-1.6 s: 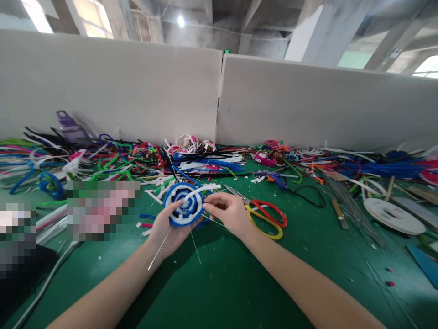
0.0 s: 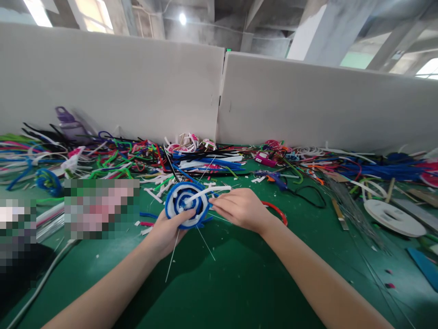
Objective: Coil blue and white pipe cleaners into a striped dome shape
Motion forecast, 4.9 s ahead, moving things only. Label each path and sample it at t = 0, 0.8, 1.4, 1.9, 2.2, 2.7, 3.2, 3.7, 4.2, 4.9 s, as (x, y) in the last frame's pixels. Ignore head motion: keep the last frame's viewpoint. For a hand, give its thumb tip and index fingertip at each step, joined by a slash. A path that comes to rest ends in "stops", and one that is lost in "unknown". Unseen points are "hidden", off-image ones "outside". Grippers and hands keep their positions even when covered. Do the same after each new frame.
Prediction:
blue and white pipe cleaner coil with wire spokes: (188, 206) (185, 212) (199, 230) (208, 219) (216, 191) (206, 200) (206, 196) (205, 198) (207, 203) (205, 203)
left hand: (197, 209)/(191, 199) (194, 212)/(198, 193) (198, 229)/(210, 215) (191, 220)/(194, 212) (189, 208)/(193, 184) (192, 209)/(192, 184) (195, 205)/(190, 185) (197, 207)/(195, 208) (192, 200)/(194, 208) (201, 209)/(195, 214)
right hand: (214, 208)/(211, 204) (212, 199)/(213, 201) (207, 196)/(209, 203) (218, 190)/(218, 192) (235, 189)/(227, 186) (208, 225)/(199, 219) (206, 217)/(200, 213) (206, 219)/(200, 215) (204, 225)/(198, 220) (205, 219)/(211, 224)

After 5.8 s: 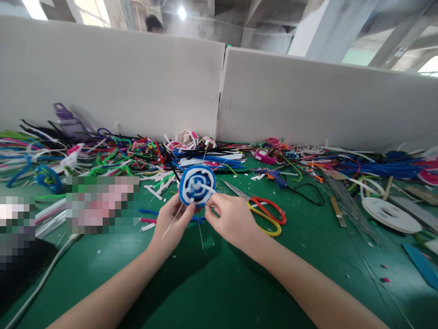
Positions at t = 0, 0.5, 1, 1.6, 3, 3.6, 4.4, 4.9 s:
blue and white pipe cleaner coil with wire spokes: (197, 186) (193, 191) (185, 189) (186, 193) (189, 193) (191, 192) (187, 192) (176, 190)
left hand: (198, 204)/(198, 199) (197, 199)/(196, 214) (200, 203)/(201, 216) (196, 207)/(199, 215) (198, 206)/(200, 221) (198, 208)/(197, 223) (198, 204)/(193, 217) (185, 197)/(187, 206)
right hand: (209, 207)/(211, 211) (206, 211)/(208, 217) (207, 208)/(208, 210) (205, 204)/(204, 213) (206, 214)/(206, 216) (204, 210)/(205, 214) (215, 198)/(216, 200) (214, 191)/(211, 202)

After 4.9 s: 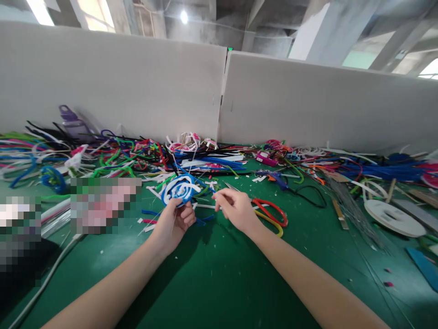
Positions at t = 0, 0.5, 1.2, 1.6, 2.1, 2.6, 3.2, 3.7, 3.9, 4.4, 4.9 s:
blue and white pipe cleaner coil with wire spokes: (178, 191) (212, 191) (210, 195) (207, 195) (211, 193) (211, 194) (209, 195) (204, 196) (206, 195) (206, 200) (202, 206)
left hand: (187, 198)/(189, 207) (203, 206)/(212, 214) (208, 210)/(205, 222) (204, 207)/(200, 223) (206, 208)/(202, 222) (207, 209)/(203, 223) (199, 202)/(195, 226) (203, 208)/(199, 224) (203, 208)/(201, 223) (192, 199)/(194, 213) (198, 204)/(193, 215)
right hand: (216, 193)/(213, 203) (210, 197)/(216, 209) (207, 204)/(215, 220) (203, 204)/(209, 225) (206, 203)/(211, 223) (206, 204)/(212, 223) (208, 204)/(219, 216) (207, 203)/(214, 217) (209, 201)/(215, 212) (212, 205)/(222, 212) (209, 200)/(210, 199)

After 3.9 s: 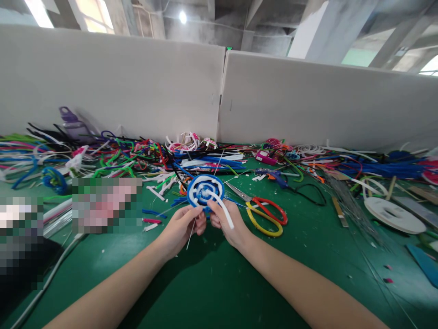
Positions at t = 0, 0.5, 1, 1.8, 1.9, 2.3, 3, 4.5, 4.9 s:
blue and white pipe cleaner coil with wire spokes: (206, 194) (205, 199) (202, 205) (199, 207) (201, 209) (213, 199) (209, 214) stops
left hand: (203, 206)/(201, 222) (191, 199)/(194, 212) (198, 203)/(193, 214) (197, 203)/(192, 216) (197, 202)/(192, 217) (192, 203)/(197, 189) (199, 203)/(196, 202) (201, 204)/(202, 211) (200, 202)/(203, 206)
right hand: (208, 200)/(215, 211) (211, 204)/(222, 211) (208, 199)/(210, 199) (209, 199)/(214, 214) (207, 201)/(213, 215) (216, 192)/(226, 204) (212, 201)/(213, 210) (212, 198)/(207, 194) (211, 199)/(204, 197)

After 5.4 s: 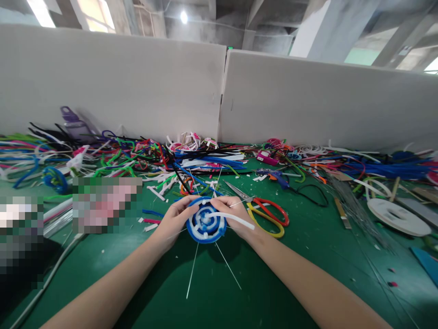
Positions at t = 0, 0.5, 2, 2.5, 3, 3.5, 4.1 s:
left hand: (203, 204)/(204, 200) (198, 204)/(203, 196) (199, 217)/(201, 201) (198, 205)/(207, 199) (203, 207)/(206, 202) (203, 207)/(200, 212) (202, 205)/(203, 216)
right hand: (210, 200)/(207, 207) (211, 198)/(208, 205) (212, 199)/(209, 207) (215, 194)/(209, 199) (215, 195)/(209, 198) (213, 200)/(208, 203) (209, 202)/(208, 206)

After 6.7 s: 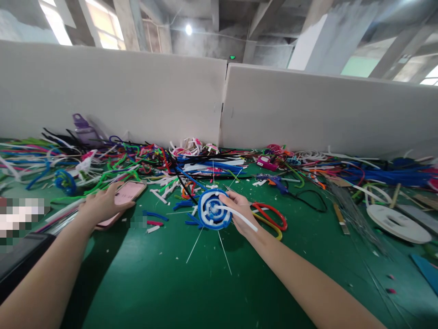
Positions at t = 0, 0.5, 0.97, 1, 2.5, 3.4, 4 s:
blue and white pipe cleaner coil with wire spokes: (215, 209) (216, 207) (214, 209) (212, 210) (175, 189) (184, 191) (188, 195)
scissors with red and yellow handles: (261, 213) (261, 213) (261, 213) (261, 213) (263, 195) (243, 212) (242, 213)
right hand: (219, 195)/(218, 197) (220, 194)/(218, 196) (216, 199)/(217, 199) (215, 199)/(216, 199) (262, 208)/(269, 206) (239, 222)/(250, 207) (240, 223)/(251, 211)

